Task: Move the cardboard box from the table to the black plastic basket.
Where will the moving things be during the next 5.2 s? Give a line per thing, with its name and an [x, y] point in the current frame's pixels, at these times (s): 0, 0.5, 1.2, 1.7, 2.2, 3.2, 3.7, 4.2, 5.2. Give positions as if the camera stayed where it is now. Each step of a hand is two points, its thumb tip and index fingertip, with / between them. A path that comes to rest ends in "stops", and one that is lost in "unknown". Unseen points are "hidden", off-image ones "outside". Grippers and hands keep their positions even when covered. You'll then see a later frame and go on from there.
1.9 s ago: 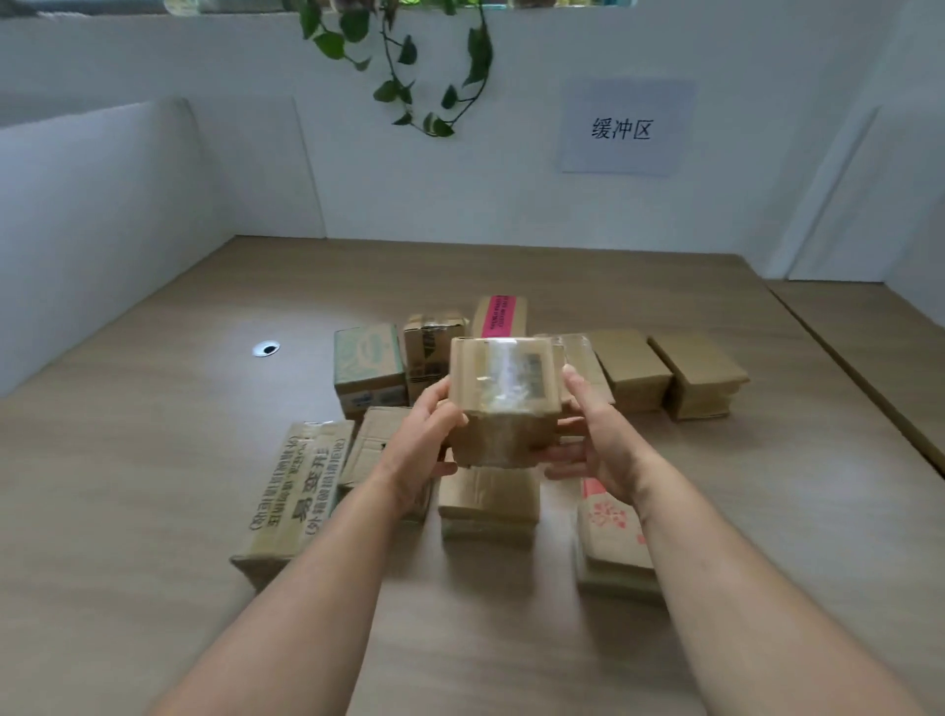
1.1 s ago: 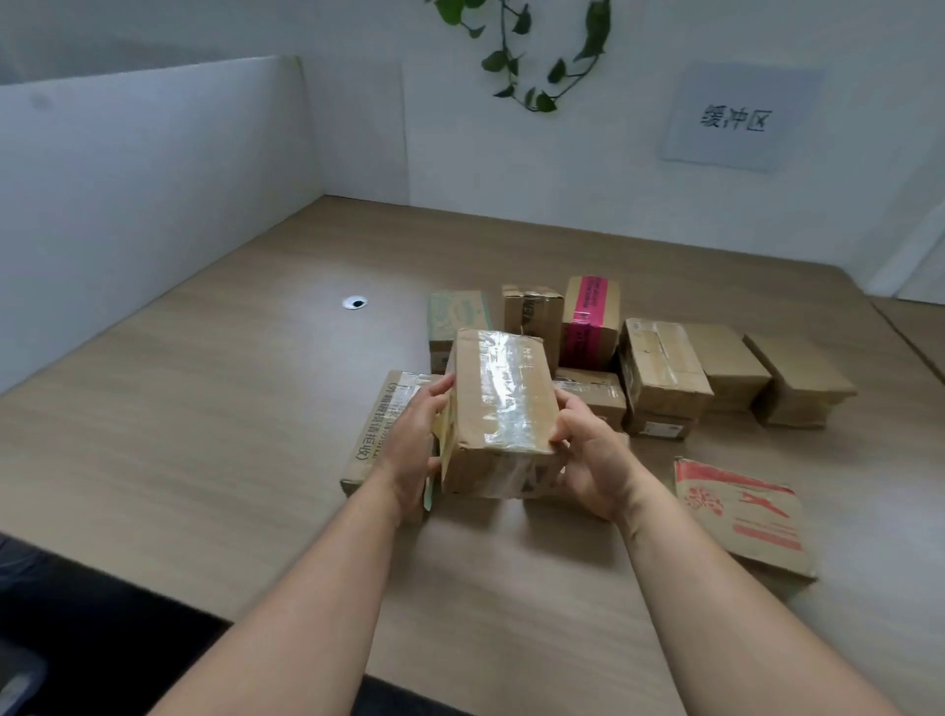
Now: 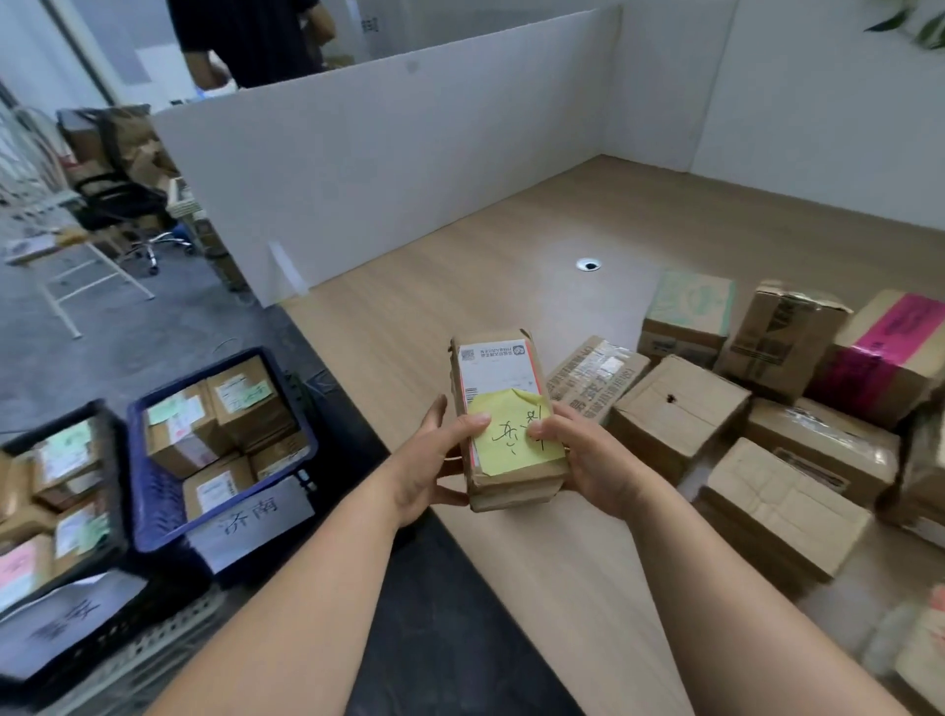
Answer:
small taped cardboard box with yellow note: [506, 419] [311, 432] outside outside outside outside outside outside hidden
left hand: [492, 422]/[461, 391] [329, 433]/[330, 413] outside outside outside outside outside outside [302, 530]/[328, 475]
right hand: [524, 433]/[513, 405] [381, 457]/[380, 412] [71, 496]/[73, 468] [13, 470]/[35, 455] outside/[12, 479] outside outside outside/[27, 423] [343, 561]/[393, 536]

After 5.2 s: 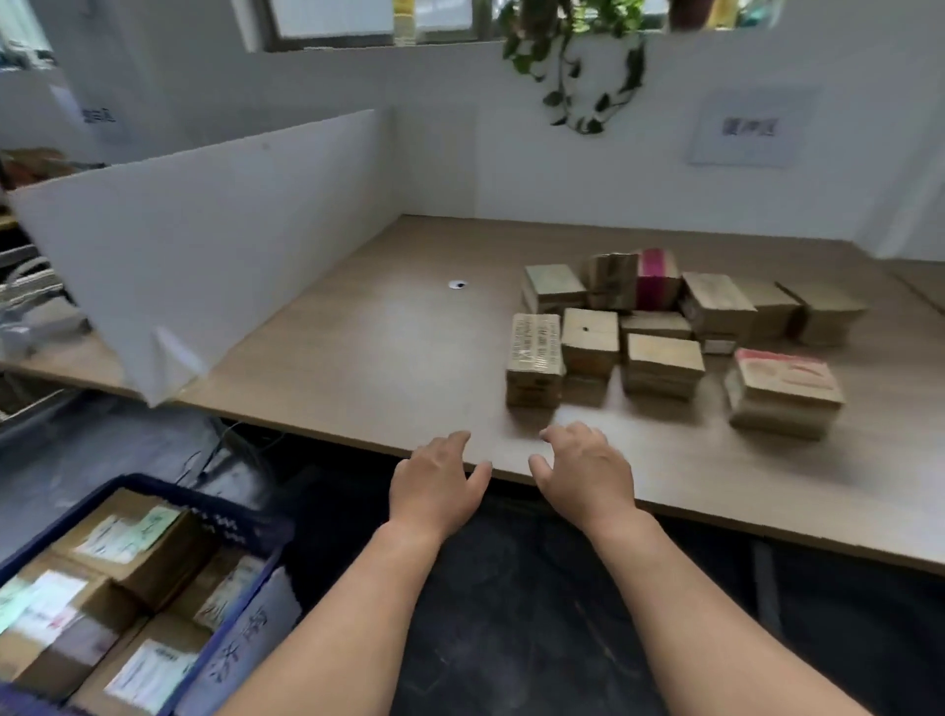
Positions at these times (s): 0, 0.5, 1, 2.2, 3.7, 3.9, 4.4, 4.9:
red-printed cardboard box with yellow note: [783, 391] [783, 391] [783, 391] [800, 368] [702, 336] [662, 347] [485, 419] [231, 587]
left hand: [488, 453]/[464, 424] [669, 408]/[651, 381] [745, 356]/[727, 335] [768, 329]/[766, 338] [710, 343]/[665, 340] [657, 363]/[627, 355] [458, 458]/[430, 440] [188, 706]/[144, 690]
right hand: [535, 447]/[542, 429] [717, 417]/[722, 405] [794, 371]/[814, 364] [840, 372]/[834, 354] [751, 349]/[714, 330] [715, 358]/[676, 338] [536, 422]/[503, 400] [282, 574]/[259, 543]

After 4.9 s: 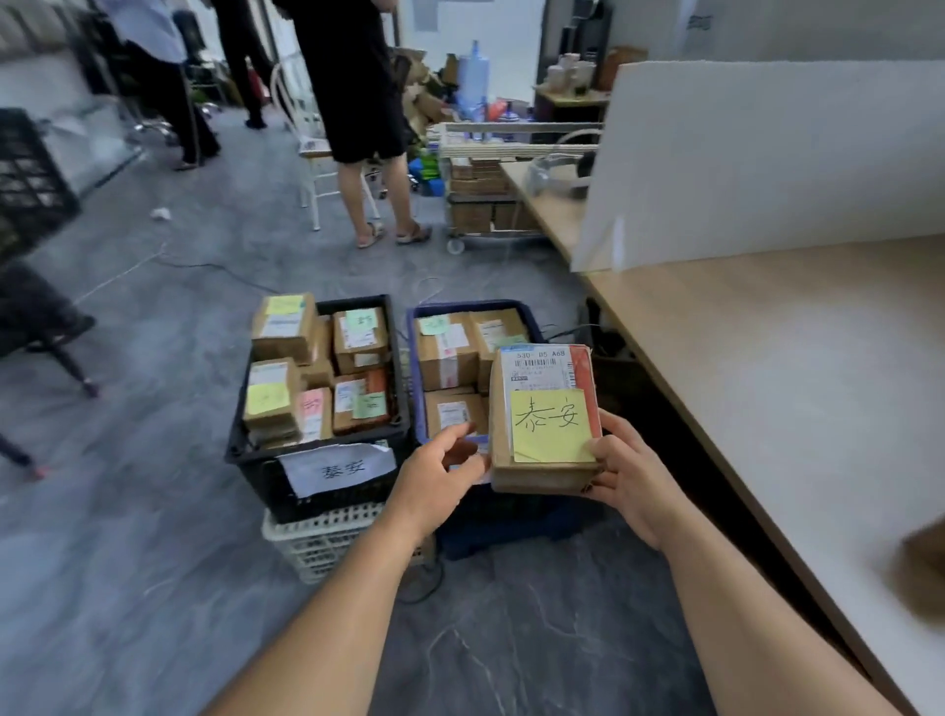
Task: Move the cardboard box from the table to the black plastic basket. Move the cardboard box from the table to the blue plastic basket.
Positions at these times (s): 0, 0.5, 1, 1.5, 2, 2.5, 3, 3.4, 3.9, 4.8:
red-printed cardboard box with yellow note: [543, 416] [425, 373] [383, 310] [352, 310] [329, 308] [332, 308] [329, 311] [329, 311] [329, 311] hidden
left hand: [484, 450]/[473, 420] [380, 405]/[368, 386] [352, 332]/[345, 319] [328, 319]/[321, 309] [309, 316]/[305, 304] [308, 315]/[308, 303] [330, 305]/[334, 301] [399, 287]/[405, 284] [556, 340]/[564, 325] outside
right hand: [578, 441]/[578, 407] [455, 388]/[453, 367] [407, 320]/[404, 305] [372, 320]/[373, 310] [337, 307]/[341, 305] [341, 306]/[359, 304] [377, 303]/[389, 297] [434, 290]/[446, 290] [592, 360]/[617, 354] outside

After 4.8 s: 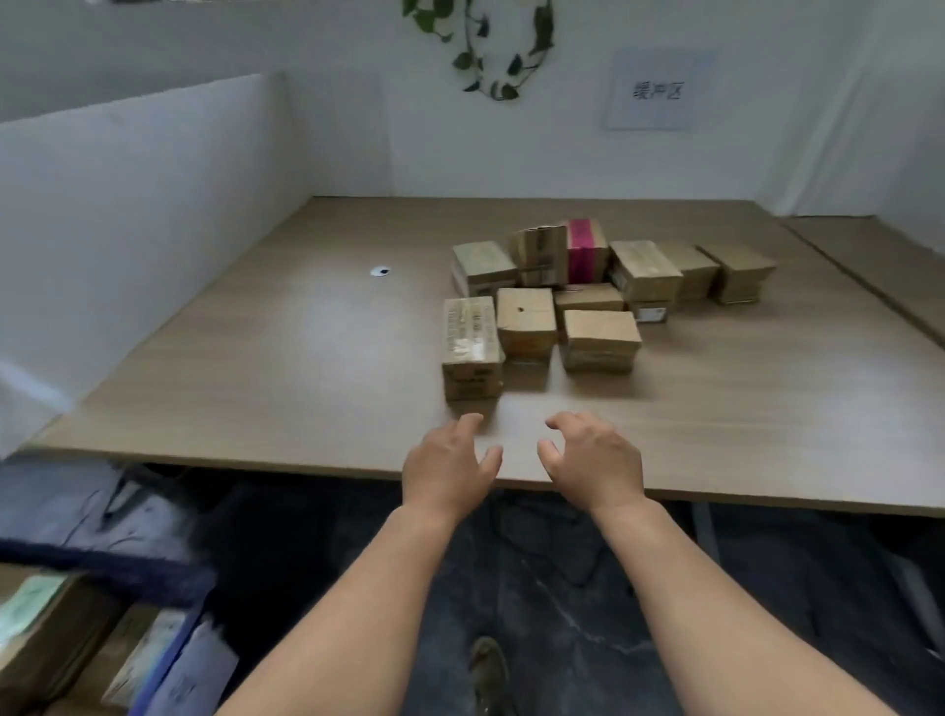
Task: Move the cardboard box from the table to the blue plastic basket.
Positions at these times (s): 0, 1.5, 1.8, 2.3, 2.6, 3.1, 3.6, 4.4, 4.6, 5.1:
small plain cardboard box with pale green note: [600, 340] [609, 328] [636, 319] [667, 327] [659, 320] [626, 310] [566, 297] [191, 517] [77, 602] outside
left hand: [498, 438]/[479, 405] [594, 323]/[581, 322] [605, 296]/[596, 320] [629, 314]/[627, 313] [622, 317]/[594, 309] [592, 322]/[585, 317] [538, 330]/[517, 311] [163, 596]/[120, 583] [49, 712]/outside outside
right hand: [545, 433]/[545, 413] [629, 341]/[643, 321] [660, 300]/[650, 322] [682, 320]/[678, 329] [677, 324]/[675, 317] [642, 284]/[632, 288] [575, 319]/[561, 290] [245, 500]/[221, 472] [149, 571]/[125, 537] outside

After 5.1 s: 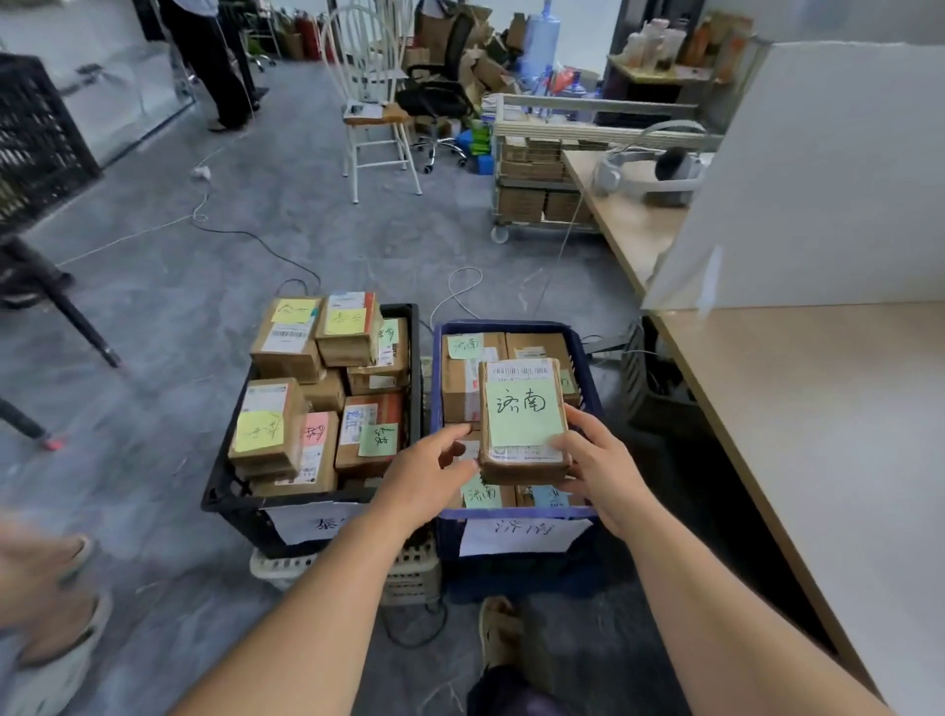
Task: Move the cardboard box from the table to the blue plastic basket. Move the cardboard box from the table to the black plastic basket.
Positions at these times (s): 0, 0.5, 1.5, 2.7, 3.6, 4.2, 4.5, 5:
small plain cardboard box with pale green note: [523, 419] [505, 334] [462, 332] stops
left hand: [476, 456]/[468, 418] [474, 359]/[472, 338] [450, 349]/[439, 329] [686, 365]/[683, 348] outside unknown
right hand: [550, 437]/[555, 404] [525, 347]/[527, 325] [476, 337]/[481, 327] [755, 406]/[775, 399] outside unknown

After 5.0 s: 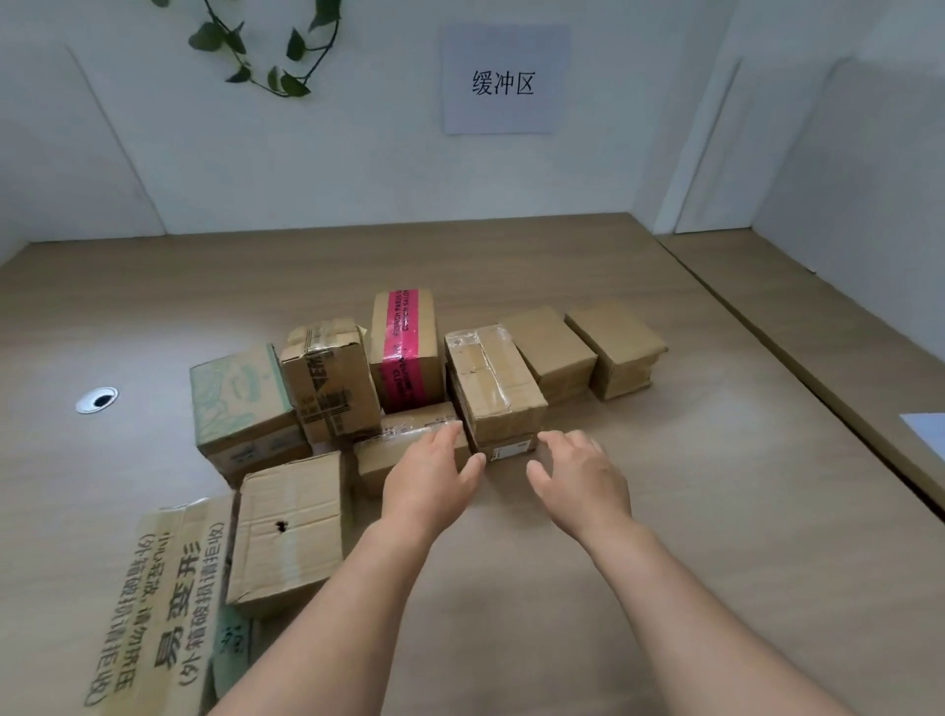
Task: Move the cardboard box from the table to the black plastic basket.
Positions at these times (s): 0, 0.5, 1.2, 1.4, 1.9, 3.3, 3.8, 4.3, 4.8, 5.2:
long clear-taped cardboard box with green note: [493, 382] [494, 375] [531, 402] [545, 444] [484, 469] hidden hidden hidden hidden hidden
left hand: [482, 444]/[458, 408] [482, 393]/[456, 384] [481, 428]/[497, 425] [499, 422]/[501, 440] [492, 516]/[436, 458] unknown
right hand: [536, 454]/[542, 425] [528, 384]/[535, 383] [582, 374]/[556, 393] [575, 396]/[556, 420] [531, 481]/[512, 442] unknown

